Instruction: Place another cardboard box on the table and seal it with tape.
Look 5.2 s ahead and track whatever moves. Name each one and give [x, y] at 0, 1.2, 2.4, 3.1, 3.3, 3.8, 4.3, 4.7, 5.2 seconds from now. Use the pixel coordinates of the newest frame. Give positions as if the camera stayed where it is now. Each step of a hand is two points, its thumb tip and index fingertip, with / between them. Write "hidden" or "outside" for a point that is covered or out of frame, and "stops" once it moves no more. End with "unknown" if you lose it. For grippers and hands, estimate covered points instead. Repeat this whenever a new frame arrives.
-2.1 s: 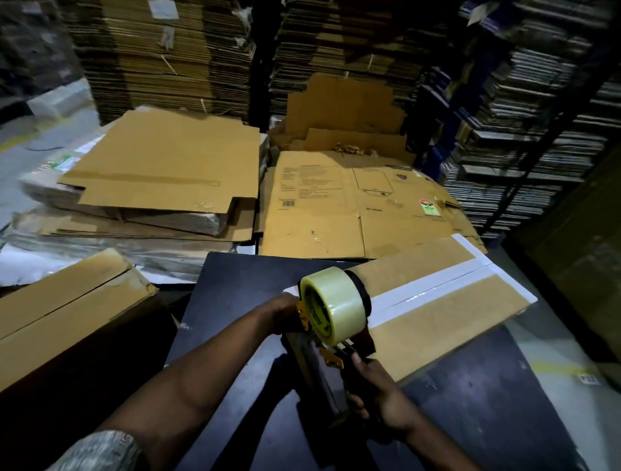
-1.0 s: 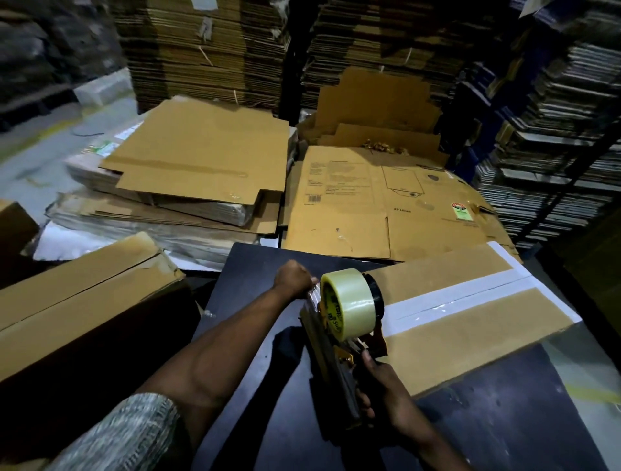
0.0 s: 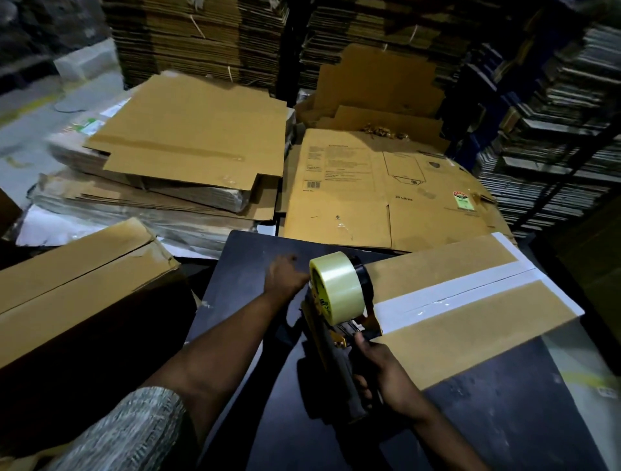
long cardboard box with white tape: [441, 306] [433, 312] [445, 300] [445, 295] [448, 293] [455, 292] [458, 295] stops
orange tape dispenser with clear tape roll: [342, 304] [393, 447] [412, 409] [403, 390] [403, 397] [416, 438] [413, 443] [394, 432] [421, 434]
left hand: [312, 269]/[301, 269] [316, 270]/[313, 274] [332, 254]/[338, 253] [338, 300]/[329, 284] [343, 298]/[334, 283] [379, 335]/[394, 339] [385, 365]/[385, 364] [375, 358]/[386, 367] [377, 362]/[378, 364]
right hand: [355, 335]/[364, 370] outside [428, 455]/outside [416, 440]/[408, 456] [420, 454]/[409, 447] outside/[420, 460] outside/[419, 457] outside/[412, 459] outside

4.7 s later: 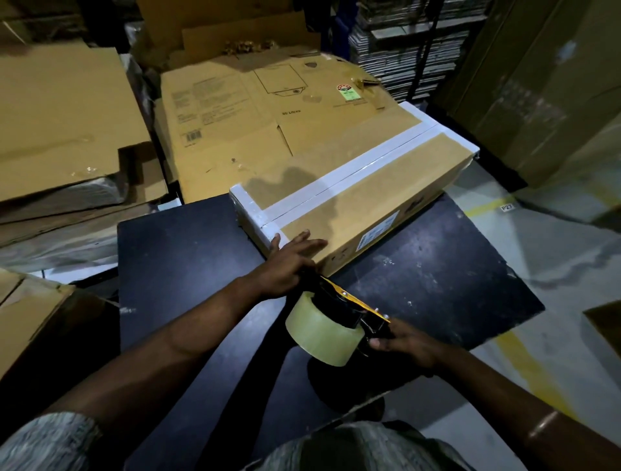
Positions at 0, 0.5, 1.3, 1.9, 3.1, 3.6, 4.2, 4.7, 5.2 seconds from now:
long cardboard box with white tape: [357, 185] [357, 185] [356, 185] [337, 232] [351, 234] [353, 238] [359, 252] [335, 263] [349, 264]
orange tape dispenser with clear tape roll: [337, 323] [362, 312] [377, 274] [344, 242] [282, 236] [273, 241] [300, 259] [368, 207] [448, 178]
left hand: [304, 273]/[317, 276] [307, 276]/[310, 277] [316, 265]/[315, 235] [266, 322]/[274, 294] [193, 248]/[176, 235] [185, 241]/[189, 239] [196, 234]/[194, 234] [205, 232]/[200, 234] [358, 195]/[365, 224]
right hand: [365, 343]/[359, 335] [382, 338]/[383, 348] [393, 308]/[384, 327] [353, 277]/[345, 305] [288, 270]/[289, 300] [282, 276]/[289, 309] [322, 294]/[315, 311] [401, 245]/[375, 268] [475, 203]/[449, 236]

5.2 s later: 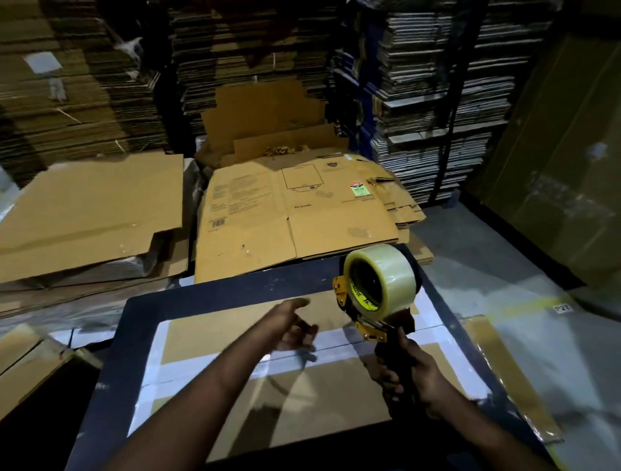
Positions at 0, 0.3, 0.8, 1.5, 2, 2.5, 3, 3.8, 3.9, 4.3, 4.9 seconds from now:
long cardboard box with white tape: [315, 364] [315, 364] [315, 364] [315, 364] [315, 364] [315, 364] [315, 364] [355, 368] [363, 371] [356, 364] [354, 357]
orange tape dispenser with clear tape roll: [378, 301] [428, 294] [477, 304] [480, 304] [475, 301] [479, 301] [468, 300] [530, 385] [535, 391] [549, 420] [549, 431]
left hand: [310, 302]/[312, 333] [375, 306]/[383, 317] [417, 294]/[420, 299] [412, 265]/[407, 267] [405, 256]/[401, 269] [406, 257]/[397, 268] [415, 274]/[406, 285] [413, 277]/[416, 276] [421, 289]/[428, 282] [442, 313]/[441, 307] [468, 377]/[468, 364]
right hand: [395, 334]/[385, 362] [451, 334]/[433, 360] [503, 338]/[485, 372] [494, 332]/[481, 364] [492, 327]/[475, 362] [495, 326]/[477, 359] [485, 325]/[473, 360] [564, 431]/outside [570, 439]/outside outside outside

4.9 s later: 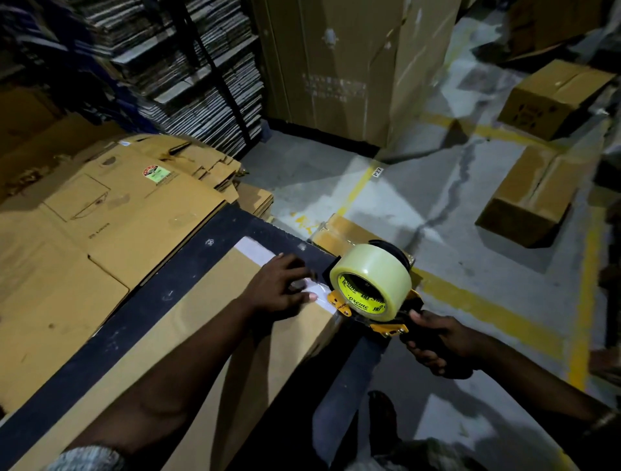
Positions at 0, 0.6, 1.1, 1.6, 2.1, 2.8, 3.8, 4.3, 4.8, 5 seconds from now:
long cardboard box with white tape: [199, 374] [195, 375] [186, 382] [199, 373] [202, 366] [200, 364] outside outside outside outside
orange tape dispenser with clear tape roll: [375, 292] [373, 298] [384, 315] [402, 335] [392, 331] [414, 302] [296, 289] [296, 295] stops
left hand: [316, 293]/[312, 283] [322, 295]/[317, 284] [323, 295]/[323, 294] [348, 302]/[351, 295] [337, 312]/[344, 297] [350, 302]/[344, 303] [312, 375]/[309, 373] [315, 372]/[309, 375] [302, 379]/[308, 365] [304, 379]/[301, 375]
right hand: [407, 319]/[411, 349] [409, 329]/[410, 352] [420, 349]/[413, 359] [438, 367]/[421, 378] [424, 363]/[416, 376] [431, 329]/[443, 360] [309, 316]/[333, 313] [311, 321]/[334, 313] [304, 322]/[329, 295] [288, 324]/[285, 317]

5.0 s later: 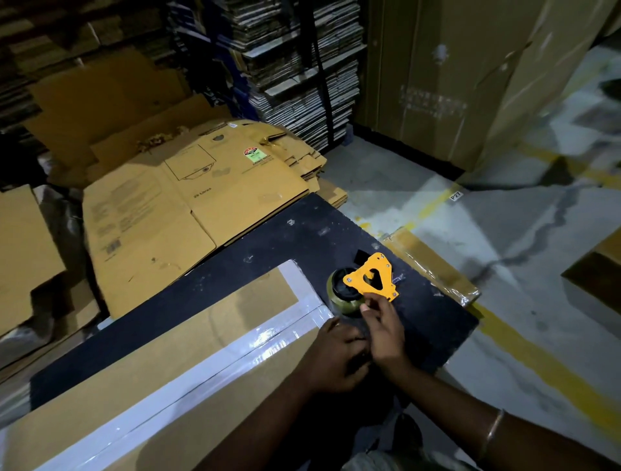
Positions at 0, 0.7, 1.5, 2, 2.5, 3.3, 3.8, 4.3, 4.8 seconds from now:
long cardboard box with white tape: [194, 388] [191, 388] [198, 387] [197, 383] [196, 387] [195, 388] [198, 382] [211, 381] [211, 376]
left hand: [367, 359]/[364, 355] [322, 321]/[308, 295] [314, 306]/[312, 278] [314, 308]/[306, 277] [314, 307]/[309, 278] [316, 308]/[306, 276] [306, 289]/[303, 275] [311, 273]/[297, 271] [298, 270]/[304, 269]
right hand: [361, 306]/[359, 300] [358, 295]/[340, 304] [370, 343]/[367, 354] [358, 360]/[352, 360] [378, 361]/[364, 354] [352, 337]/[351, 334] [316, 316]/[324, 291] [319, 306]/[319, 302] [321, 307]/[320, 309]

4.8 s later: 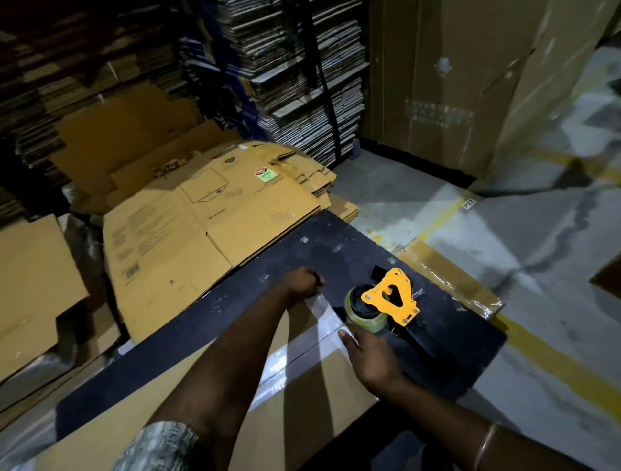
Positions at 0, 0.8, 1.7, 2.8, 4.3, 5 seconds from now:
long cardboard box with white tape: [233, 403] [198, 440] [196, 452] [197, 446] [186, 450] [197, 426]
left hand: [314, 289]/[321, 288] [188, 403]/[195, 376] outside/[115, 457] outside outside outside/[34, 458]
right hand: [341, 328]/[339, 330] [320, 363]/[319, 328] [243, 433]/[260, 363] outside/[161, 442] outside outside

